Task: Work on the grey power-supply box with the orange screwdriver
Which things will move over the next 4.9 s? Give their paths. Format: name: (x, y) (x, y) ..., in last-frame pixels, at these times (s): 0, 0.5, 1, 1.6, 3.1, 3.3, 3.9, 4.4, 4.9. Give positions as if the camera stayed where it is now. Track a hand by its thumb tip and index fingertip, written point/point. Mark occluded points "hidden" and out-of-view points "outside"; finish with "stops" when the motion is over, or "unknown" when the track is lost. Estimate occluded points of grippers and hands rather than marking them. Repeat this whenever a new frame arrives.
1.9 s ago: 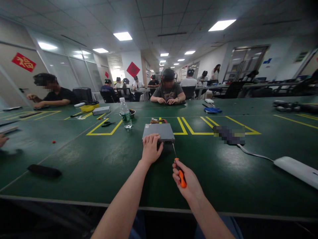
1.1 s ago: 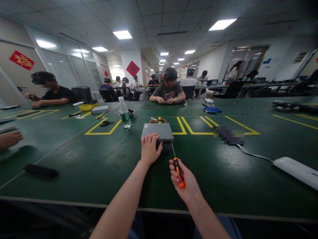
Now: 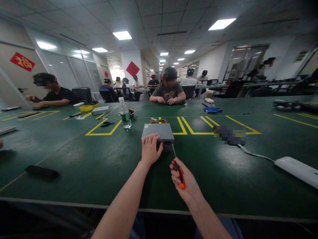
orange and black screwdriver: (178, 170) (179, 170) (178, 170) (169, 171) (167, 169) (166, 170) (167, 169) (167, 165) (169, 162)
left hand: (161, 144)/(161, 138) (161, 143)/(160, 138) (161, 144)/(161, 138) (161, 143)/(160, 138) (161, 144)/(160, 138) (161, 144)/(160, 138) (164, 147)/(164, 147) (163, 146)/(166, 146) (161, 140)/(165, 134)
right hand: (176, 160)/(174, 163) (175, 160)/(175, 163) (176, 160)/(172, 162) (168, 159)/(163, 163) (166, 159)/(163, 161) (163, 160)/(164, 162) (167, 159)/(162, 162) (173, 182)/(161, 182) (169, 180)/(165, 175)

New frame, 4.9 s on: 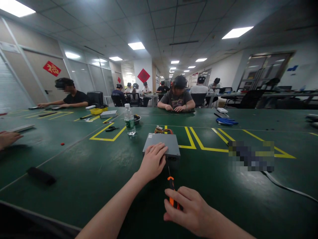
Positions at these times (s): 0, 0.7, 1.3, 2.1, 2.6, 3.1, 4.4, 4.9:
orange and black screwdriver: (172, 187) (175, 189) (172, 191) (170, 188) (168, 191) (166, 191) (170, 190) (171, 191)
left hand: (164, 156)/(169, 149) (164, 158)/(166, 149) (164, 158)/(166, 149) (168, 164)/(170, 165) (164, 157)/(165, 148) (163, 157)/(165, 148) (158, 157)/(154, 142) (163, 163)/(164, 153)
right hand: (170, 214)/(165, 206) (174, 190)/(169, 189) (170, 186)/(168, 185) (171, 222)/(162, 207) (166, 222)/(160, 202) (164, 222)/(157, 200) (169, 221)/(163, 196) (168, 220)/(167, 197)

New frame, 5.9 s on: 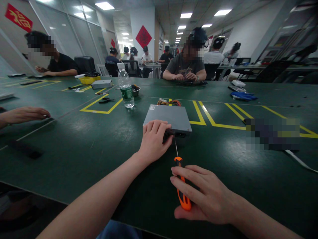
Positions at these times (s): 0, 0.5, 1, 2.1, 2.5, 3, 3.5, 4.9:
orange and black screwdriver: (181, 175) (197, 182) (203, 180) (200, 184) (201, 183) (201, 183) (210, 183) (198, 180)
right hand: (178, 217)/(173, 182) (200, 217)/(188, 191) (203, 208)/(194, 188) (196, 212)/(197, 194) (204, 218)/(196, 192) (201, 214)/(195, 189) (210, 190)/(207, 178) (196, 165)/(191, 168)

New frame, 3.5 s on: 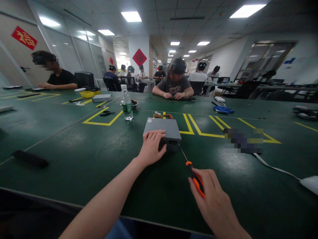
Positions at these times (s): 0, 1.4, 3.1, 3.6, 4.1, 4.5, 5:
orange and black screwdriver: (194, 175) (186, 175) (204, 147) (201, 149) (193, 151) (191, 149) (197, 155)
grey power-supply box: (162, 131) (162, 131) (171, 131) (169, 132) (165, 133) stops
left hand: (164, 146)/(166, 138) (165, 145)/(167, 137) (149, 124)/(156, 124) (150, 126)/(155, 127) (150, 128)/(149, 133) (162, 138)/(159, 125) (168, 146)/(171, 133)
right hand: (193, 180)/(192, 173) (185, 165)/(181, 166) (202, 138)/(201, 144) (198, 140)/(198, 147) (191, 143)/(191, 149) (189, 141)/(186, 141) (194, 154)/(192, 149)

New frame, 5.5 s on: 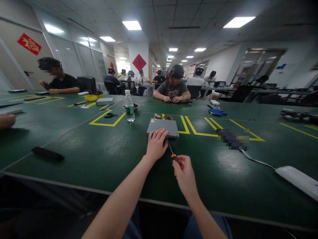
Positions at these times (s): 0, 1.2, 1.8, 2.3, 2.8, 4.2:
orange and black screwdriver: (175, 159) (170, 163) stops
right hand: (173, 160)/(176, 158) (169, 154)/(166, 158) (168, 153)/(167, 157) (165, 153)/(166, 157) (167, 154)/(166, 156) (168, 154)/(165, 156)

